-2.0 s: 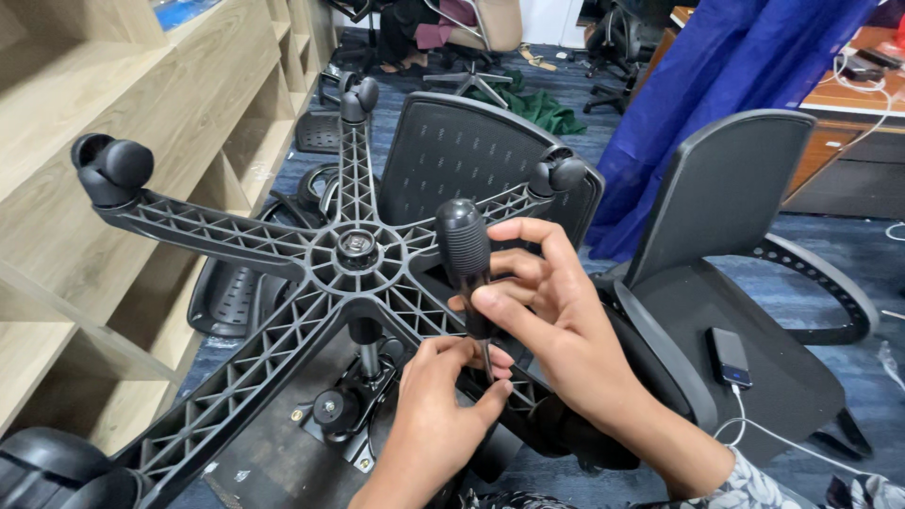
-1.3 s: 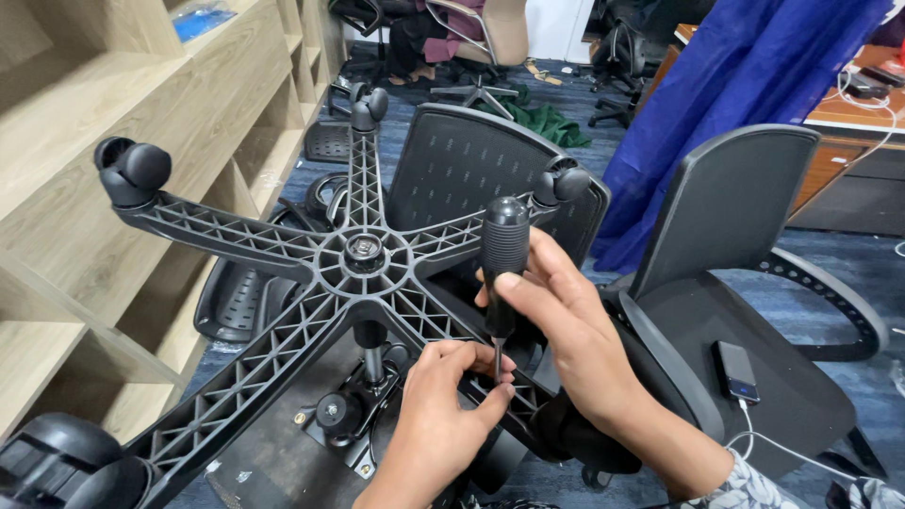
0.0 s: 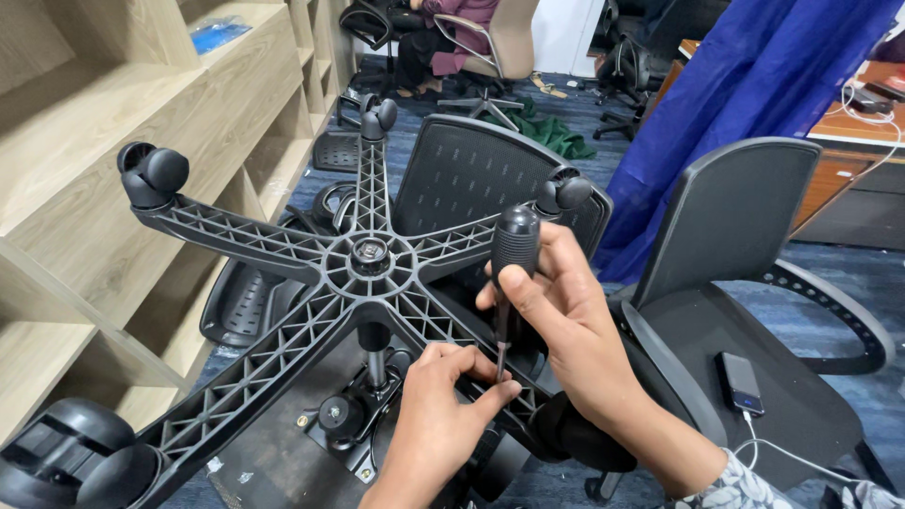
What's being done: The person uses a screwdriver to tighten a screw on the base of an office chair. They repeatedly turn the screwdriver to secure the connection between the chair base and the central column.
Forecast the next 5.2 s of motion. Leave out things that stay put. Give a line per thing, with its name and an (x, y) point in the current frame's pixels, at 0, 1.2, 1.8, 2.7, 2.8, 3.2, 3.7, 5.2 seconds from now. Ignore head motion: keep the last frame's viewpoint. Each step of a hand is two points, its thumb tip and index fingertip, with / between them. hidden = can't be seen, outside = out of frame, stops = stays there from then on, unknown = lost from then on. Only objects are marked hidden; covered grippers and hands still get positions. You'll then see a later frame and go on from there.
left hand: (515, 389)/(498, 380) (504, 376)/(500, 378) (503, 367)/(509, 371) (501, 375)/(511, 373) (496, 373)/(504, 372) (513, 376)/(492, 374) (506, 373)/(507, 374) (501, 377)/(509, 376)
right hand: (510, 275)/(506, 237) (521, 269)/(519, 219) (525, 258)/(511, 215) (509, 270)/(504, 224) (516, 267)/(508, 215) (498, 280)/(501, 223) (511, 268)/(499, 223) (503, 277)/(504, 229)

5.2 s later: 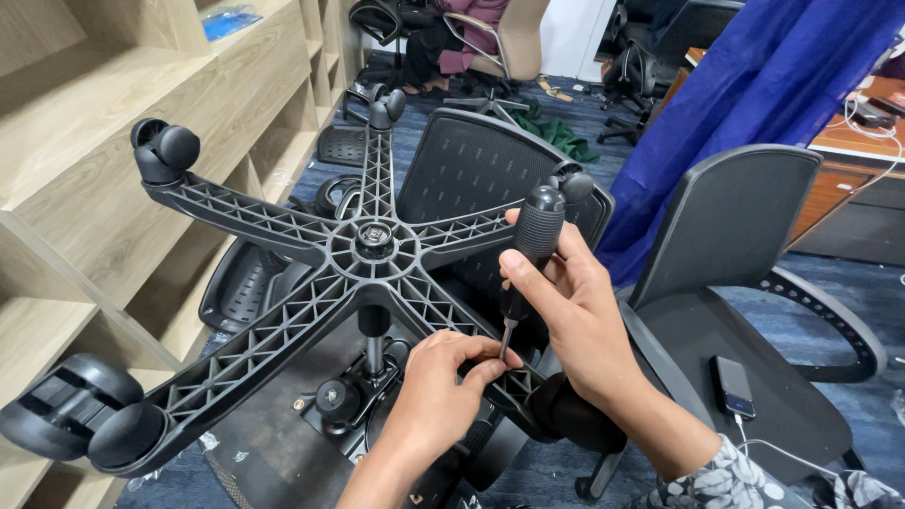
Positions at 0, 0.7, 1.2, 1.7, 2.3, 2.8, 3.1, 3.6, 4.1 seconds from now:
black-handled screwdriver: (529, 262) (560, 264) (529, 267) (528, 266) (532, 268) (523, 264) (512, 269) (510, 266) (495, 260)
left hand: (502, 364)/(510, 364) (515, 375)/(506, 363) (511, 373)/(506, 363) (512, 374)/(508, 360) (513, 376)/(510, 359) (507, 377)/(506, 357) (502, 381)/(501, 362) stops
right hand: (508, 263)/(510, 217) (544, 231)/(576, 179) (526, 215)/(525, 179) (525, 216)/(535, 186) (533, 198)/(529, 185) (550, 185)/(513, 183) (555, 189)/(517, 196) (552, 180)/(505, 188) (529, 203)/(511, 169)

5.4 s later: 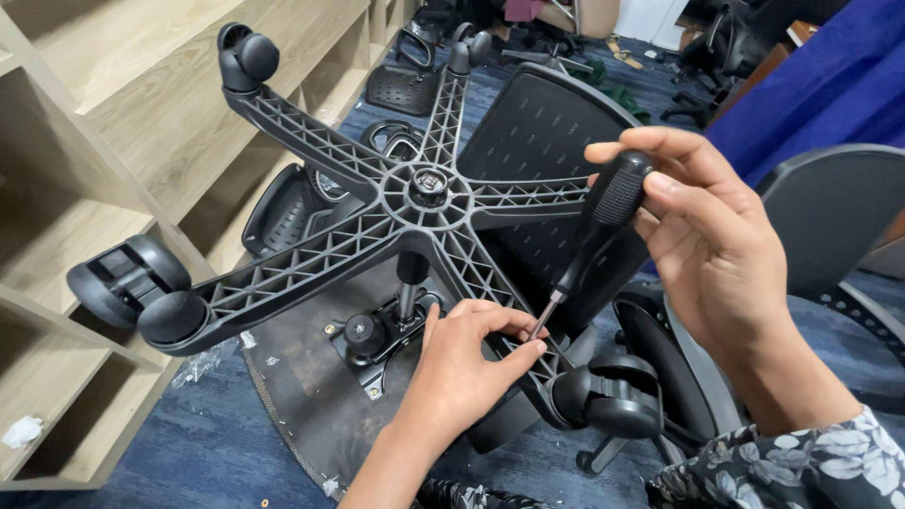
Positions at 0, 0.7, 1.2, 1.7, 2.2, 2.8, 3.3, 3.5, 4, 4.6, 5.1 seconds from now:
black-handled screwdriver: (595, 235) (599, 234) (578, 237) (530, 252) (522, 267) (515, 262) (513, 263) (509, 255) (497, 251) (475, 261) (475, 259)
black five-legged chair base with casters: (427, 195) (429, 193) (419, 194) (403, 196) (394, 200) (406, 205) (412, 201) (418, 204) (420, 207) stops
left hand: (539, 351)/(535, 341) (543, 347)/(532, 331) (522, 356)/(516, 343) (486, 377)/(483, 361) (468, 387)/(469, 368) (470, 377)/(469, 365) (445, 353)/(453, 344) (450, 362)/(444, 353) (450, 341)/(467, 329) (455, 348)/(438, 340) (448, 335)/(465, 328)
right hand: (660, 179)/(632, 141) (659, 191)/(631, 148) (632, 186)/(604, 147) (570, 217)/(572, 164) (558, 215)/(561, 170) (559, 226)/(558, 171) (553, 214)/(557, 175) (568, 223)/(531, 172) (559, 224)/(523, 168) (515, 238)/(486, 170) (514, 209)/(492, 159)

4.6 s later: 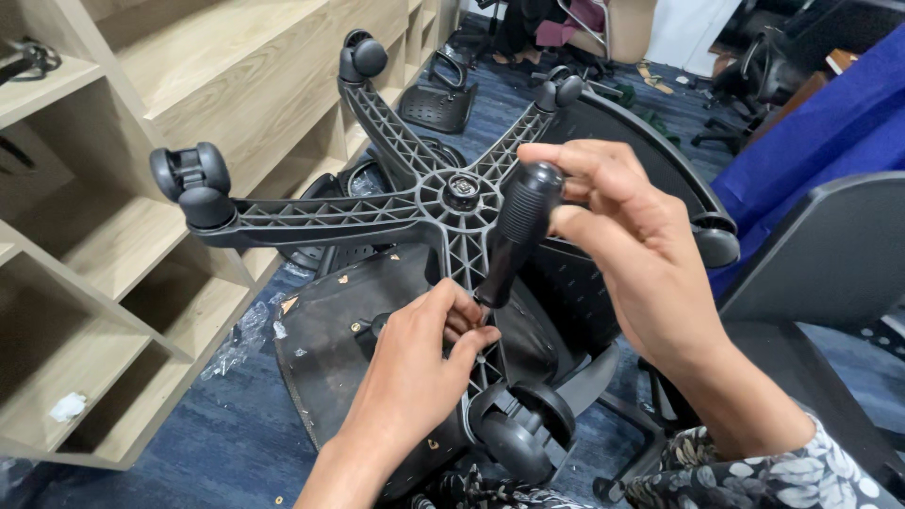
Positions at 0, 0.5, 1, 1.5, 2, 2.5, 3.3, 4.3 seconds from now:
black-handled screwdriver: (515, 238) (516, 233) (545, 237) (532, 242) (526, 238) (551, 251) (512, 243) (514, 234)
left hand: (488, 329)/(472, 321) (483, 315)/(497, 311) (497, 327)/(491, 314) (494, 330)/(487, 323) (491, 318)/(511, 313) (506, 327)/(498, 323) (526, 295)/(530, 262) (509, 294)/(510, 256)
right hand: (553, 216)/(527, 154) (554, 186)/(534, 143) (539, 207)/(559, 159) (545, 202)/(531, 154) (578, 182)/(541, 142) (574, 191)/(570, 151) (561, 212)/(521, 164) (540, 207)/(540, 154)

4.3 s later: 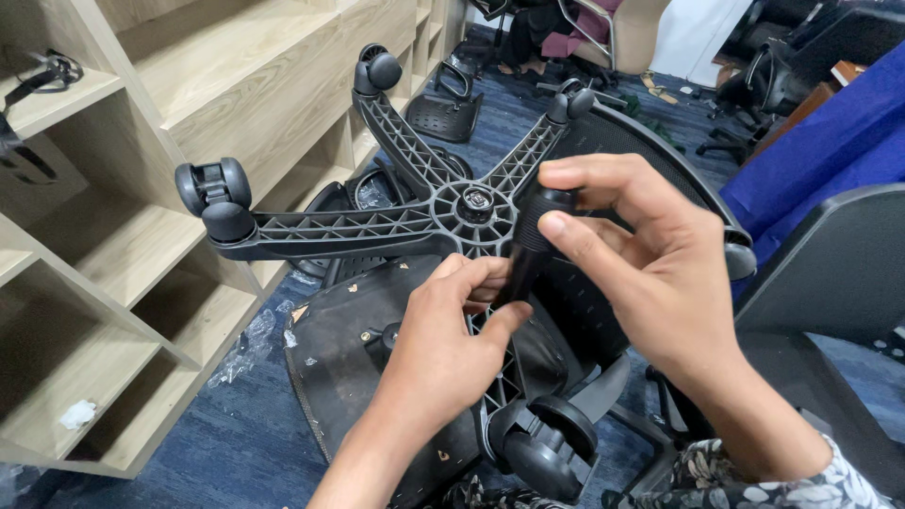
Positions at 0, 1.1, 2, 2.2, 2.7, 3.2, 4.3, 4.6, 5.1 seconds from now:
black-handled screwdriver: (527, 252) (550, 247) (551, 264) (560, 261) (550, 263) (546, 271) (543, 261) (542, 258) (540, 250)
left hand: (521, 310)/(522, 272) (567, 321)/(523, 243) (557, 332)/(551, 275) (534, 312)/(555, 293) (550, 323)/(535, 264) (554, 317)/(530, 296) (529, 305)/(554, 276) (532, 313)/(524, 284) (512, 295)/(535, 275)
right hand: (554, 226)/(554, 175) (591, 217)/(587, 170) (573, 228)/(536, 179) (594, 229)/(543, 172) (576, 246)/(547, 190) (558, 241)/(562, 192) (576, 220)/(535, 184) (553, 236)/(546, 179) (583, 221)/(558, 162)

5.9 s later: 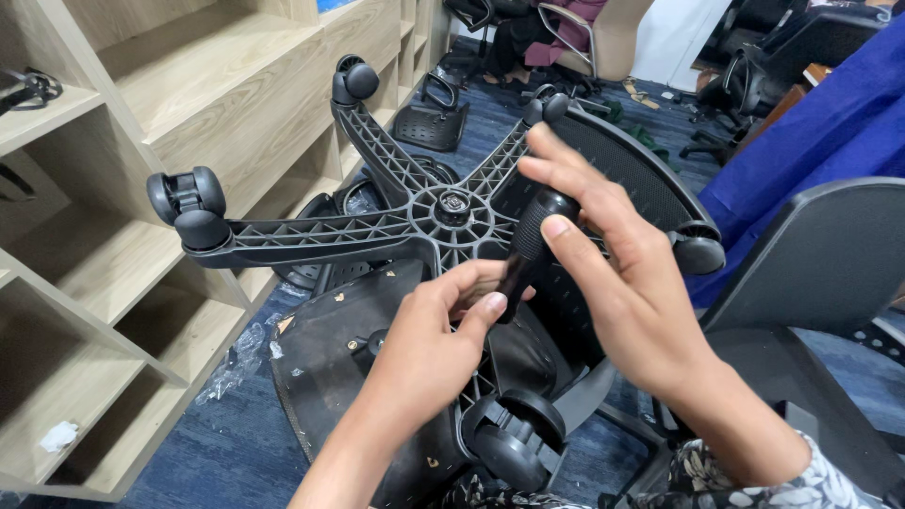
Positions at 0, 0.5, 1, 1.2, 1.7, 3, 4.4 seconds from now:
black-handled screwdriver: (527, 256) (523, 247) (542, 262) (524, 257) (514, 251) (538, 263) (511, 235)
left hand: (504, 297)/(525, 276) (514, 294)/(517, 248) (536, 319)/(520, 291) (536, 310)/(498, 291) (519, 297)/(498, 277) (515, 303)/(532, 254) (523, 301)/(495, 264)
right hand: (554, 231)/(529, 170) (562, 225)/(544, 174) (551, 217)/(534, 187) (552, 227)/(531, 172) (542, 230)/(530, 193) (581, 226)/(524, 167) (539, 204)/(539, 159)

